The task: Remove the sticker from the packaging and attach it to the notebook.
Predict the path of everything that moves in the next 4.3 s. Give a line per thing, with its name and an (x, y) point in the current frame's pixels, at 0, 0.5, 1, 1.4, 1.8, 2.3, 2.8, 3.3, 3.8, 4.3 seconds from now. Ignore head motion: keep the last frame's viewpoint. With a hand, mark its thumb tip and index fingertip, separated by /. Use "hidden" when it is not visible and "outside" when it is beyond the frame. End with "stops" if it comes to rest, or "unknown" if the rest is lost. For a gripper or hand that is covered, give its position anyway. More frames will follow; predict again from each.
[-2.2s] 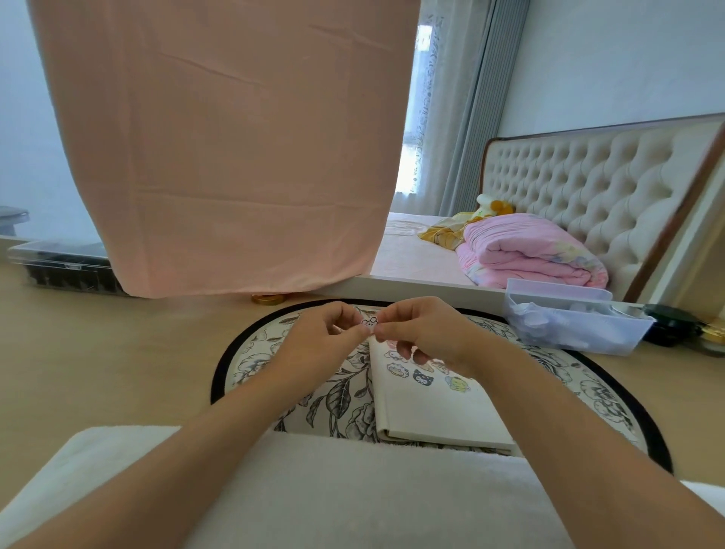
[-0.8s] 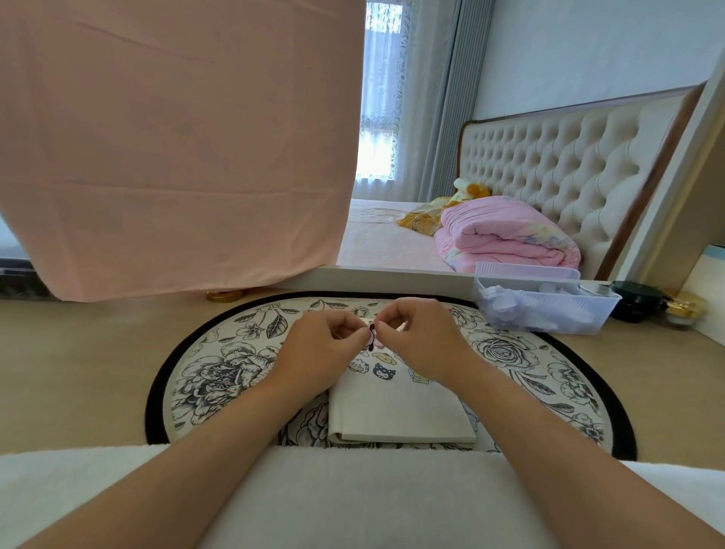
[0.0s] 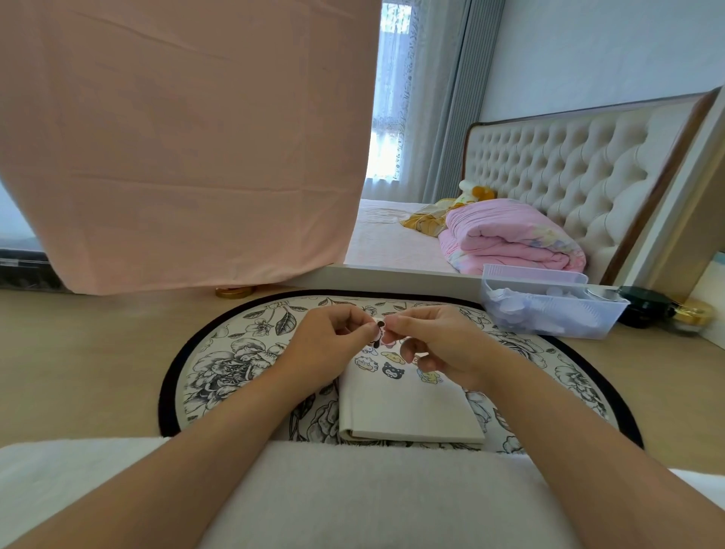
white puppy sticker with black ears: (378, 334) (378, 338) (374, 337) (375, 338) (375, 337) (378, 323) (373, 324) (370, 320) (375, 320) (410, 297)
white sticker backing paper: hidden hidden hidden hidden hidden hidden hidden hidden (380, 315) (420, 293)
left hand: (376, 325)/(379, 332) (377, 330)/(380, 339) (372, 332)/(376, 340) (371, 333)/(376, 342) (370, 333)/(374, 343) (376, 318)/(379, 323) (371, 321)/(377, 332) (376, 317)/(375, 329) (368, 317)/(383, 323) (409, 290)/(412, 302)
right hand: (384, 321)/(380, 333) (384, 324)/(385, 339) (383, 325)/(381, 336) (382, 324)/(384, 341) (384, 326)/(383, 345) (382, 315)/(377, 330) (380, 319)/(375, 330) (377, 316)/(373, 327) (386, 312)/(382, 321) (431, 282)/(432, 294)

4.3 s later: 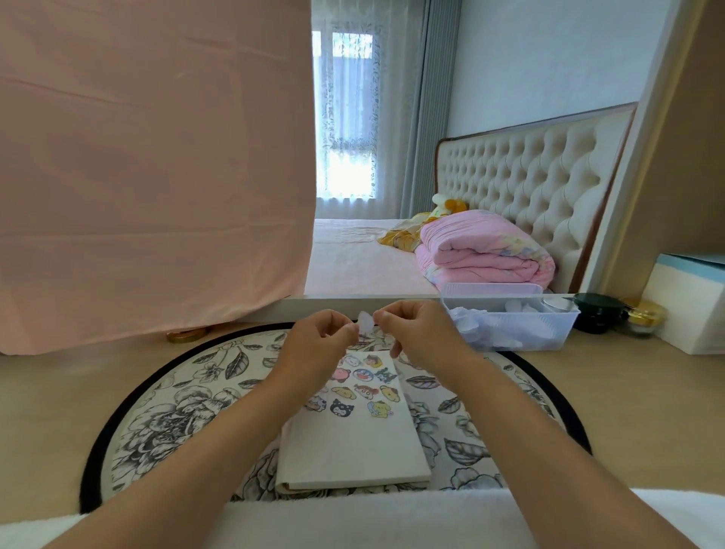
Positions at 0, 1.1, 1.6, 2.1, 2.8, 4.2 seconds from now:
white puppy sticker with black ears: (356, 329) (369, 337) (354, 332) (353, 329) (333, 335) (317, 431)
left hand: (355, 322)/(358, 334) (364, 326)/(374, 334) (331, 310)/(351, 339) (345, 329)/(348, 341) (323, 339)/(330, 346) (306, 437)/(313, 426)
right hand: (376, 312)/(378, 325) (377, 344)/(380, 320) (355, 331)/(360, 330) (364, 327)/(358, 327) (339, 331)/(342, 338) (311, 416)/(325, 421)

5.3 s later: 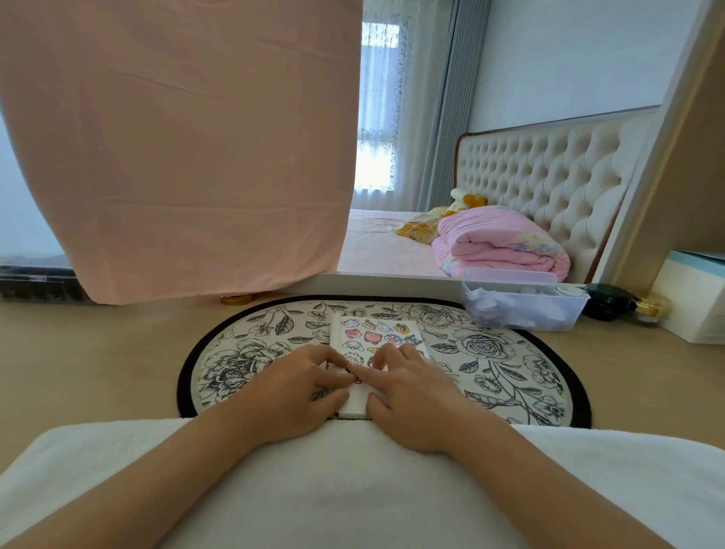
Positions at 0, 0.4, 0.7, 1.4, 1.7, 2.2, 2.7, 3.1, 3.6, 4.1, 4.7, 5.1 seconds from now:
round brownish cartoon sticker: hidden hidden hidden hidden hidden (288, 352) (294, 348) (291, 328) (298, 330) (347, 339) (374, 348) (369, 352)
left hand: (349, 389)/(364, 379) (350, 384)/(362, 370) (355, 384)/(361, 360) (356, 388)/(355, 368) (302, 335)/(310, 323) (288, 353)/(296, 334) (278, 345)/(290, 344) (289, 328)/(290, 325) (296, 327)/(300, 318) (351, 339)/(349, 335) (373, 346)/(371, 351) (364, 349)/(366, 356)
right hand: (367, 388)/(349, 358) (369, 389)/(357, 373) (369, 387)/(359, 376) (371, 390)/(356, 376) (358, 359)/(347, 345) (282, 359)/(289, 347) (293, 341)/(296, 343) (291, 339)/(287, 336) (307, 327)/(300, 324) (352, 341)/(350, 338) (380, 344)/(375, 347) (371, 348)/(370, 352)

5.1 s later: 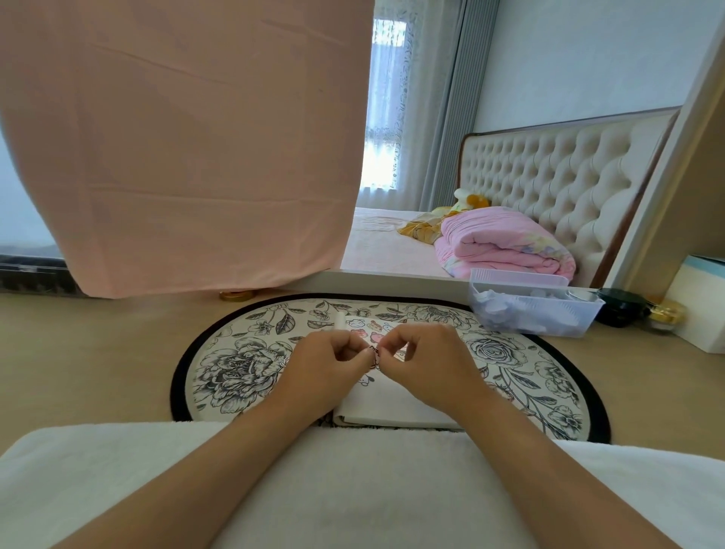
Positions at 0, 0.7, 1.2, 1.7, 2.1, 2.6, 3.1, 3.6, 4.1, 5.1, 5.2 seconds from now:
round brownish cartoon sticker: (376, 355) (368, 346) (363, 345) (371, 355) (370, 357) (365, 348) (369, 349) (365, 350) (367, 343) (361, 334) (362, 335)
left hand: (370, 352)/(373, 359) (365, 340)/(368, 349) (364, 338)/(366, 348) (368, 351)/(368, 363) (368, 356)/(367, 367) (366, 345)/(361, 335) (367, 344)/(370, 358) (361, 344)/(364, 355) (364, 338)/(369, 347) (359, 339)/(362, 351) (359, 338)/(362, 349)
right hand: (378, 351)/(377, 355) (371, 338)/(370, 352) (373, 335)/(369, 350) (375, 351)/(374, 363) (375, 355)/(373, 369) (377, 343)/(373, 362) (373, 342)/(368, 357) (369, 342)/(366, 357) (369, 336)/(368, 354) (366, 336)/(363, 339) (365, 335)/(364, 337)

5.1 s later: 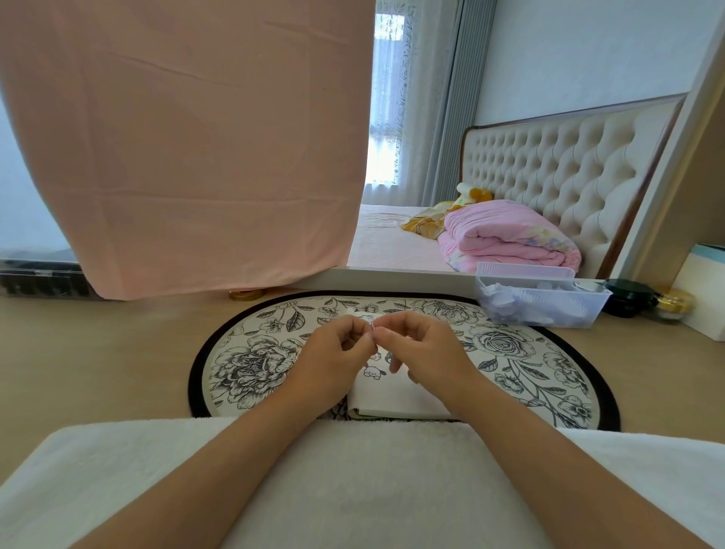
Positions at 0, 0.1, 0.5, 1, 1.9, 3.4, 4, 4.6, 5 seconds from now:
round brownish cartoon sticker: (372, 329) (373, 330) (386, 323) (440, 294) (448, 307) (390, 333) (409, 339) (399, 375) (395, 376)
left hand: (370, 334)/(374, 345) (370, 333)/(373, 343) (384, 323)/(389, 329) (441, 291)/(440, 299) (447, 298)/(454, 308) (389, 334)/(381, 342) (376, 343)/(377, 322) (387, 373)/(391, 343) (390, 377)/(404, 365)
right hand: (377, 331)/(374, 334) (376, 330)/(375, 332) (395, 316)/(391, 324) (463, 282)/(463, 292) (461, 302)/(462, 290) (396, 324)/(400, 316) (410, 334)/(415, 342) (397, 367)/(411, 379) (396, 370)/(409, 380)

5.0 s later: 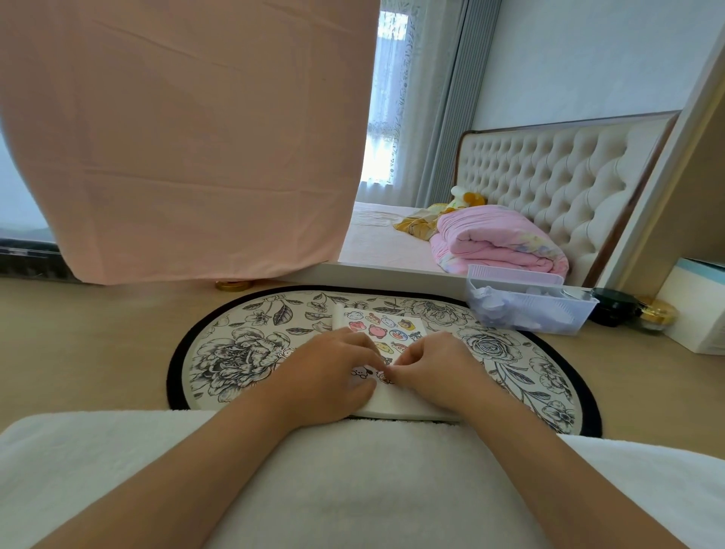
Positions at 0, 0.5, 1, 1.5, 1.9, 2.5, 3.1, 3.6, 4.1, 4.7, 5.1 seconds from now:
pink and white cartoon sticker: (291, 354) (291, 354) (291, 354) (291, 354) (291, 354) (288, 353) (284, 351) (296, 346) (308, 332) (384, 330) (412, 337)
left hand: (377, 375)/(392, 363) (376, 376)/(389, 369) (386, 392)/(387, 394) (390, 386)/(395, 373) (393, 392)/(397, 361) (373, 353)/(377, 335) (272, 344)/(290, 338) (296, 339)/(289, 346) (304, 324)/(307, 327) (388, 319)/(390, 322) (411, 315)/(420, 330)
right hand: (383, 369)/(396, 379) (392, 384)/(380, 371) (397, 389)/(379, 362) (400, 392)/(390, 384) (401, 388)/(387, 363) (394, 364)/(385, 355) (279, 352)/(287, 345) (294, 343)/(294, 343) (357, 323)/(356, 322) (407, 316)/(401, 319) (423, 338)/(420, 337)

